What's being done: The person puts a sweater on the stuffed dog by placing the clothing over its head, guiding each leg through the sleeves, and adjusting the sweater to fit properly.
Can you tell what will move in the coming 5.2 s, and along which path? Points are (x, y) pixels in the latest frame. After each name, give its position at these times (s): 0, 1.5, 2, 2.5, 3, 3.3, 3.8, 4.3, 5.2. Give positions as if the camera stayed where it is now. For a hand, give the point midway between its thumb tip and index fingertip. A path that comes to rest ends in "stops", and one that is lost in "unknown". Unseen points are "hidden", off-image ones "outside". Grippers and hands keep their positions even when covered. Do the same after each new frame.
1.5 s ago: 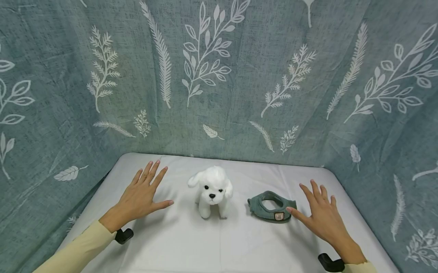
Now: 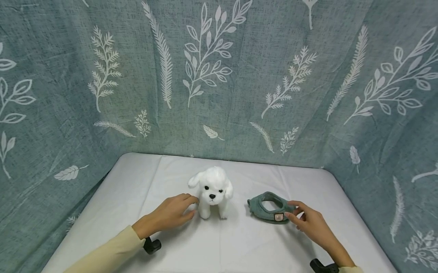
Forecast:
left hand: (203, 204) (252, 210) (263, 205) (267, 204) (268, 206) (268, 208) (269, 206) (269, 204) (271, 202)

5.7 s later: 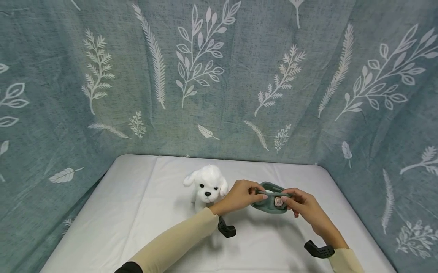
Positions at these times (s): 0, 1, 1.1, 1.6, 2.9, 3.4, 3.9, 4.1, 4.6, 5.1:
small green sweater: (271, 199) (265, 185) (263, 183) (254, 177) (222, 169) (216, 173) (209, 176) (207, 178) (208, 181) (208, 183)
left hand: (270, 193) (263, 179) (261, 177) (252, 169) (222, 161) (215, 165) (207, 169) (205, 172) (204, 173) (208, 172)
right hand: (284, 193) (281, 181) (280, 179) (271, 173) (240, 165) (233, 169) (226, 172) stops

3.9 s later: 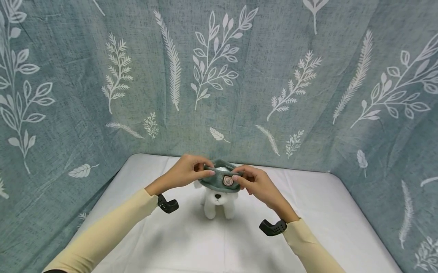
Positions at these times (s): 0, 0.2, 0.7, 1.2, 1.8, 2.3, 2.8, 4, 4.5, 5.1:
white stuffed dog: (218, 196) (218, 196) (218, 196) (218, 196) (218, 196) (219, 197) (216, 195) (217, 183) (218, 187) (221, 186)
small green sweater: (221, 178) (219, 180) (219, 183) (219, 185) (220, 189) (220, 191) (221, 191) (220, 195) stops
left hand: (219, 171) (217, 174) (215, 175) (219, 174) (220, 177) (214, 178) (220, 177) (219, 180) stops
right hand: (237, 175) (235, 175) (235, 176) (234, 176) (233, 173) (235, 178) (235, 178) (232, 179) (233, 184) (237, 183)

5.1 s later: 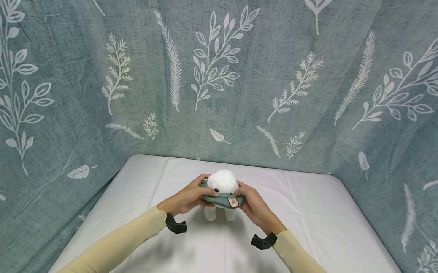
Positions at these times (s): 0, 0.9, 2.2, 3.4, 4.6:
small green sweater: (222, 199) (223, 200) (222, 205) (221, 208) (221, 209)
right hand: (237, 184) (236, 188) (233, 189) (235, 188) (234, 192)

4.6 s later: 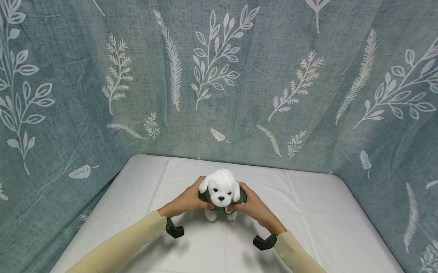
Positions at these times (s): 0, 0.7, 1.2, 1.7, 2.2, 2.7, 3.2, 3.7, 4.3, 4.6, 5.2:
white stuffed dog: (221, 196) (221, 196) (222, 194) (224, 193) (225, 196) (226, 199) (225, 206) stops
small green sweater: (222, 209) (222, 209) (222, 207) (225, 203) (227, 202) (227, 198) (226, 196) (226, 195) stops
left hand: (219, 190) (220, 189) (223, 188) (225, 186) (227, 185) (229, 185) (230, 188) (229, 192) (227, 191) (226, 192) (220, 188)

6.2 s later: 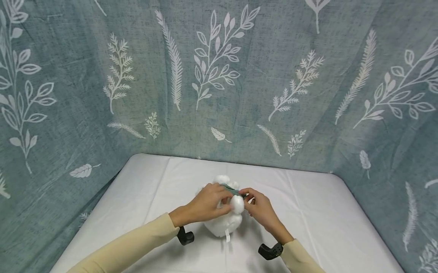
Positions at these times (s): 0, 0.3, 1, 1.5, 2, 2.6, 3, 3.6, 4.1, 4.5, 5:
small green sweater: (231, 190) (231, 190) (237, 197) (236, 199) (237, 197) (237, 200) (236, 200) (235, 201) (236, 199) (236, 200) (237, 203)

